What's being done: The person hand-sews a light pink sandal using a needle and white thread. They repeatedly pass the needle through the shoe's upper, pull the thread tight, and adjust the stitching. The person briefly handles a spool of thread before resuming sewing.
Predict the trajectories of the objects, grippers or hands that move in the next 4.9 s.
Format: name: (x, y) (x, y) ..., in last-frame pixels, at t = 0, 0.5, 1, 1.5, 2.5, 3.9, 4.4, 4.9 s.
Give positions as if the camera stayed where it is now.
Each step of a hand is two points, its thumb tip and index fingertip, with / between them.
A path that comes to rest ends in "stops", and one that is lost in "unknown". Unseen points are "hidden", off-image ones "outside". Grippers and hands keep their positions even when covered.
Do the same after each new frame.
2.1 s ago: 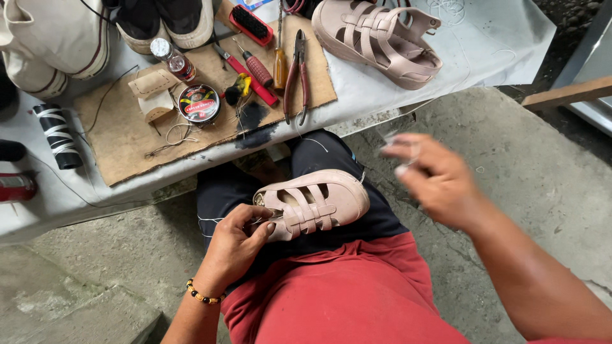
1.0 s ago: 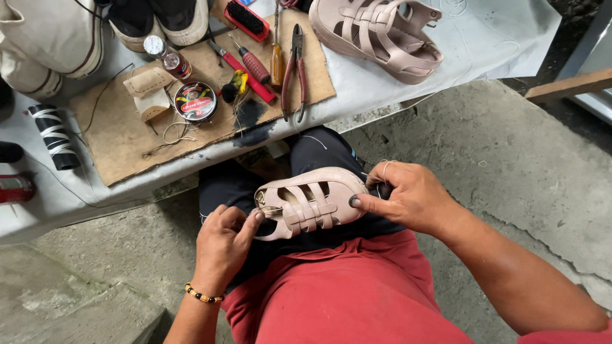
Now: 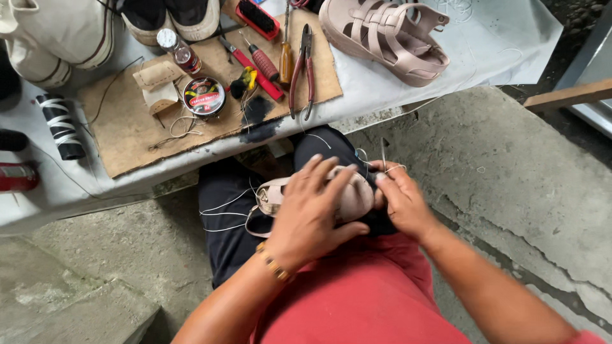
light pink sandal: (316, 198) (302, 194) (302, 193) (303, 193) (300, 194) (305, 195) (309, 207) (312, 205)
sewing awl with dark handle: (384, 168) (392, 201) (387, 194) (383, 192) (369, 183) (388, 168) (391, 169) (396, 170)
white sewing thread: (367, 164) (217, 219) (217, 219) (217, 219) (217, 219) (217, 219) (224, 212) (237, 230)
left hand: (364, 231)/(354, 169) (353, 217)/(337, 166) (348, 211)/(337, 172) (347, 212)/(337, 173) (348, 209)/(339, 174) (272, 223)/(270, 193) (255, 237)/(253, 225) (231, 235)/(235, 232)
right hand: (380, 178)/(370, 165) (408, 216)/(386, 199) (405, 207)/(382, 190) (399, 203)/(377, 187) (373, 187)/(358, 188) (391, 173)/(379, 170) (394, 174)/(382, 169) (399, 175)/(389, 172)

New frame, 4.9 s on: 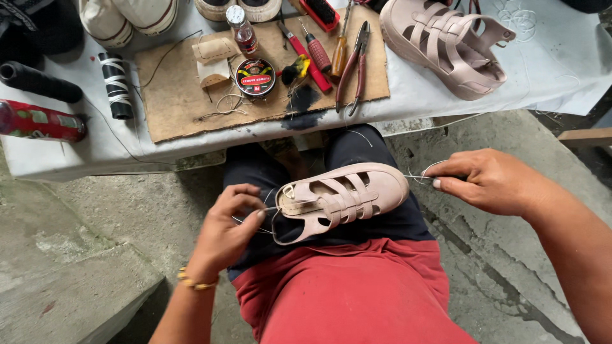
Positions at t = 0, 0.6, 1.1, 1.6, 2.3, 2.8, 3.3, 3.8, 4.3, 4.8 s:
sewing awl with dark handle: (434, 178) (433, 181) (424, 185) (415, 188) (412, 183) (445, 173) (430, 188) (421, 182) (437, 177) (439, 177)
white sewing thread: (260, 211) (238, 216) (235, 213) (237, 211) (235, 216) (414, 174) (405, 179) (267, 206) (409, 174) (409, 173)
left hand: (261, 213)/(265, 211) (305, 209)/(309, 204) (332, 201)/(341, 188) (357, 208)/(375, 184) (342, 205)/(351, 201) (343, 202)/(348, 188) (336, 210)/(343, 197) (260, 204)/(256, 210) (308, 213)/(314, 205) (318, 212)/(317, 208)
right hand: (437, 183)/(425, 179) (436, 189)/(423, 178) (422, 189)/(420, 186) (407, 191)/(415, 188) (402, 190)/(415, 183) (405, 186)/(453, 177) (403, 199)/(417, 193) (398, 192)/(412, 195) (440, 184)/(427, 171) (441, 183)/(427, 174)

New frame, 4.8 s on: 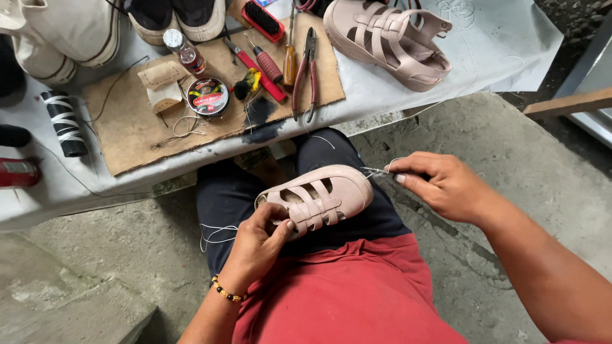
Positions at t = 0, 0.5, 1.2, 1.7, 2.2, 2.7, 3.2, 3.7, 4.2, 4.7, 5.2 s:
light pink sandal: (317, 200) (316, 201) (316, 200) (312, 199) (303, 195) (306, 193) (306, 194) (305, 195) (311, 194) (304, 191) (301, 195)
sewing awl with dark handle: (398, 174) (408, 183) (425, 172) (448, 170) (451, 164) (402, 177) (371, 169) (368, 173) (406, 160) (418, 195) (385, 189)
white sewing thread: (375, 172) (382, 178) (388, 166) (400, 167) (392, 130) (370, 161) (353, 153) (352, 159) (377, 153) (355, 173) (355, 173)
left hand: (288, 224)/(287, 220) (289, 224)/(289, 222) (303, 234)/(305, 220) (296, 226)/(279, 244) (292, 222)/(277, 240) (288, 220)/(287, 227) (270, 217)/(264, 224) (246, 218)/(228, 241) (279, 202)/(263, 179) (346, 203)/(334, 157) (347, 203)/(333, 165)
right hand: (400, 179)/(387, 172) (412, 186)/(397, 180) (415, 177)/(416, 170) (437, 170)/(431, 166) (438, 153)/(452, 83) (397, 158)/(369, 164) (348, 185)/(365, 174) (347, 185)/(368, 176) (402, 170)/(392, 152) (425, 201)/(424, 202) (392, 198)/(372, 182)

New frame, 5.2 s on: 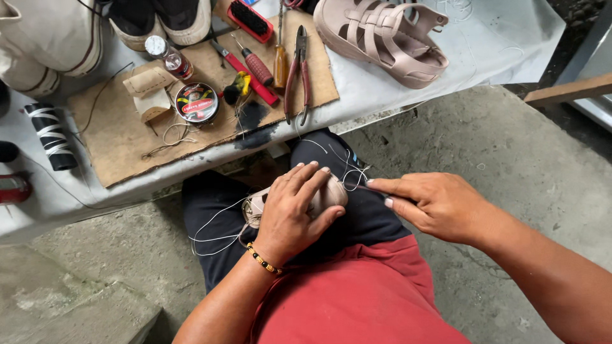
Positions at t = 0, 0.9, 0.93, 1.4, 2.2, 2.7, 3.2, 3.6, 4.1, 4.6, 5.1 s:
light pink sandal: (296, 202) (294, 201) (294, 200) (293, 202) (302, 197) (302, 199) (297, 198) (298, 195) (292, 188) (295, 204) (297, 204)
sewing awl with dark handle: (382, 193) (371, 184) (370, 183) (359, 185) (368, 174) (363, 167) (364, 159) (376, 163) (369, 173) (367, 174) (354, 181)
white sewing thread: (354, 177) (354, 177) (354, 177) (354, 177) (354, 177) (199, 243) (218, 244) (202, 245) (207, 231) (198, 239) (196, 238)
left hand: (344, 209)/(329, 170) (343, 205)/(330, 172) (344, 205)/(331, 172) (346, 205)/(333, 172) (262, 201)/(265, 184) (267, 215)/(261, 192) (208, 262)/(209, 255) (267, 224)/(280, 215) (262, 195)/(268, 179) (285, 225)/(297, 207) (308, 220)/(317, 191)
right hand: (390, 202)/(369, 185) (386, 188)/(364, 184) (385, 187)/(363, 184) (365, 186)/(348, 187) (376, 177)/(355, 171) (369, 173)/(353, 167) (375, 165)/(353, 159) (375, 170)/(364, 161) (368, 177)/(372, 176) (367, 177)/(372, 179) (355, 188)/(361, 179)

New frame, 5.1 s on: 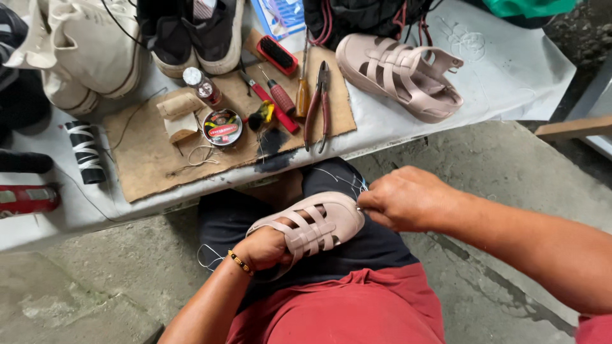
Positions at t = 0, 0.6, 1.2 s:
sewing awl with dark handle: (367, 207) (370, 203) (400, 179)
white sewing thread: (210, 256) (358, 184) (366, 189)
left hand: (320, 244)/(330, 214) (315, 237)/(323, 229) (311, 237)/(318, 219)
right hand: (368, 214)/(374, 206) (368, 213)/(371, 208) (367, 209)/(414, 194)

